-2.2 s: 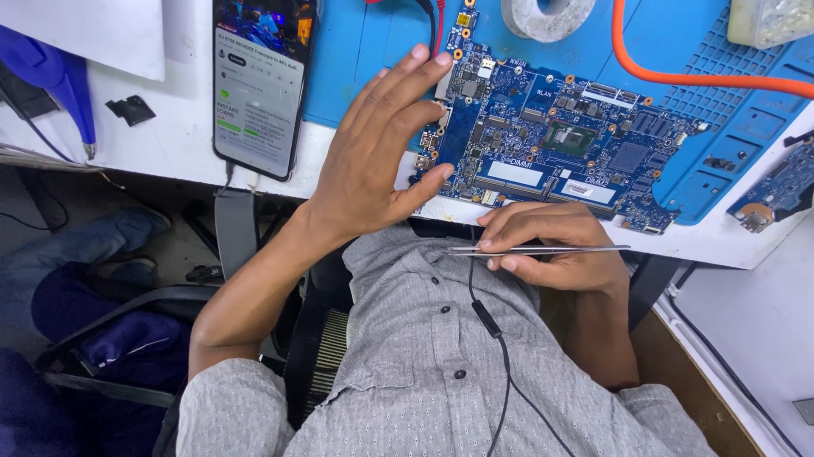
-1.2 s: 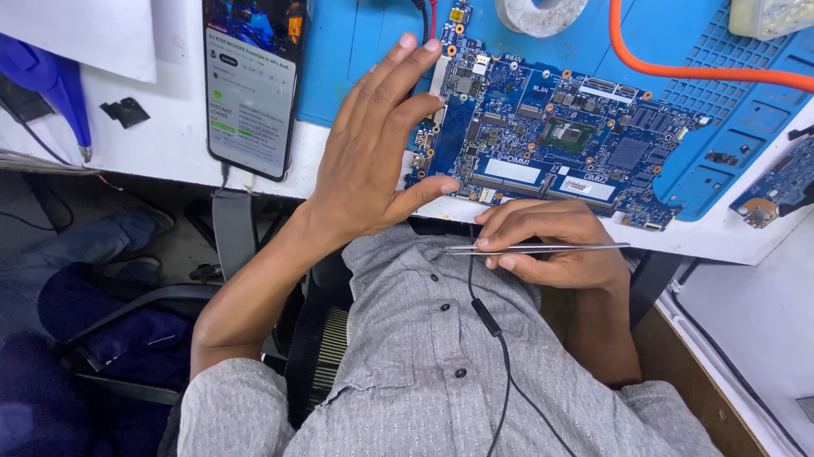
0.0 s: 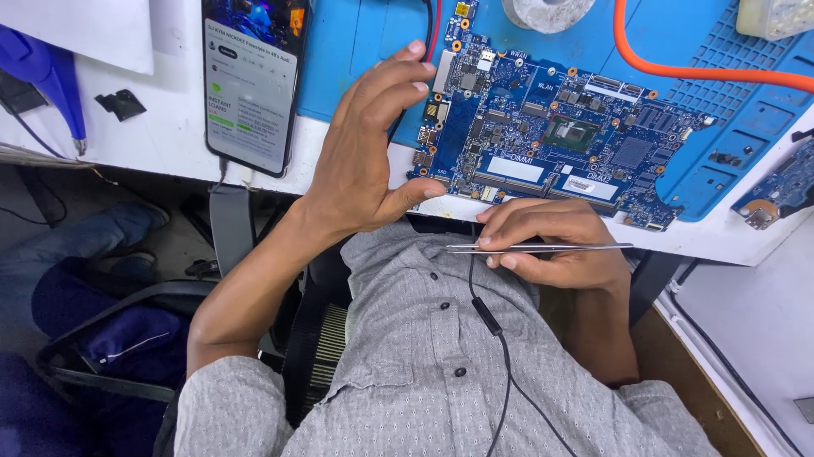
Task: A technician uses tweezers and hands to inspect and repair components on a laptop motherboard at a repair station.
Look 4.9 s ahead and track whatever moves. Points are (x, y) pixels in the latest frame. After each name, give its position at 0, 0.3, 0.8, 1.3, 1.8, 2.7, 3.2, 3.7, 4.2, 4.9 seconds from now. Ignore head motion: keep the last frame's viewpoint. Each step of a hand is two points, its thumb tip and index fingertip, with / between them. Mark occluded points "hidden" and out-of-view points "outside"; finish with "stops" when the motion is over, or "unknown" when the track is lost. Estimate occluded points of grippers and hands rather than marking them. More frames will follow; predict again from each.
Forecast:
left hand: (442, 194)/(429, 89) (441, 189)/(423, 94) (446, 185)/(426, 94) (445, 185)/(427, 96) (446, 178)/(426, 93) (446, 170)/(424, 95) (441, 175)/(423, 94) stops

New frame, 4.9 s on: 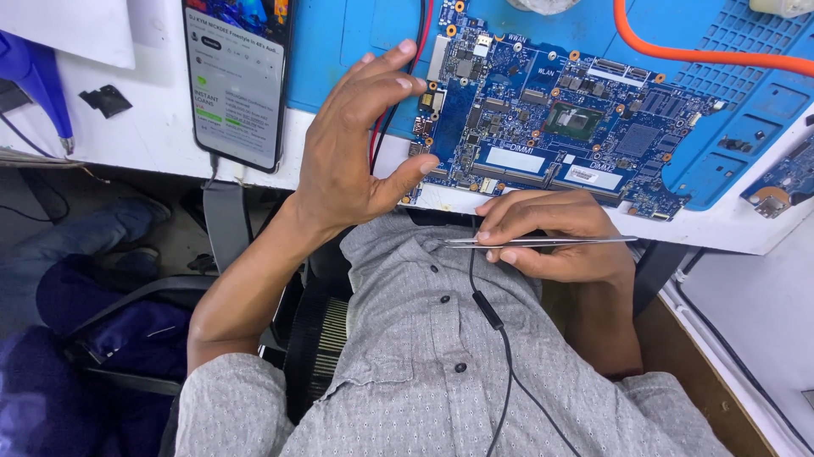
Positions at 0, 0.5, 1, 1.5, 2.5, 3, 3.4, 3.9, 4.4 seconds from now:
left hand: (436, 166)/(414, 90) (437, 164)/(417, 89) (451, 174)/(425, 78) (459, 180)/(433, 71) (449, 181)/(426, 83) (444, 177)/(425, 86) (444, 178)/(425, 86) (442, 179)/(426, 87) (443, 180)/(420, 83)

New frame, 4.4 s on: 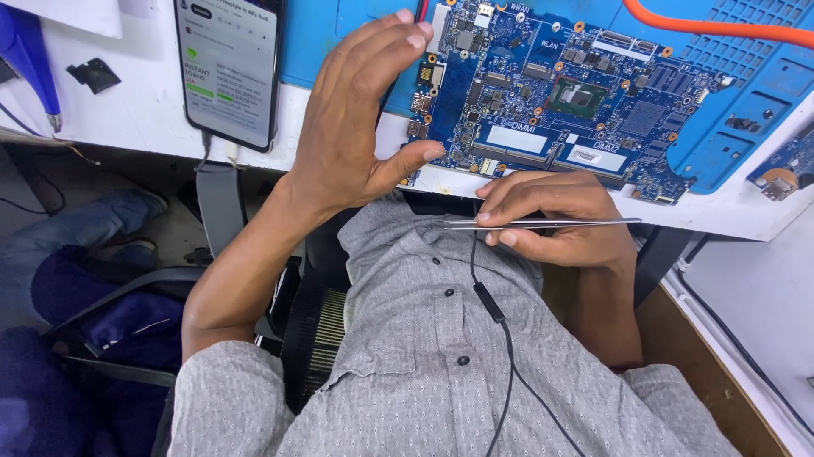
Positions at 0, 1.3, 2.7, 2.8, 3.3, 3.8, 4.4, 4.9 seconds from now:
left hand: (443, 154)/(419, 49) (443, 157)/(410, 36) (284, 64)/(169, 1) (286, 66)/(171, 2) (288, 65)/(168, 3) (292, 68)/(172, 1) (290, 65)/outside (386, 194)/(363, 147)

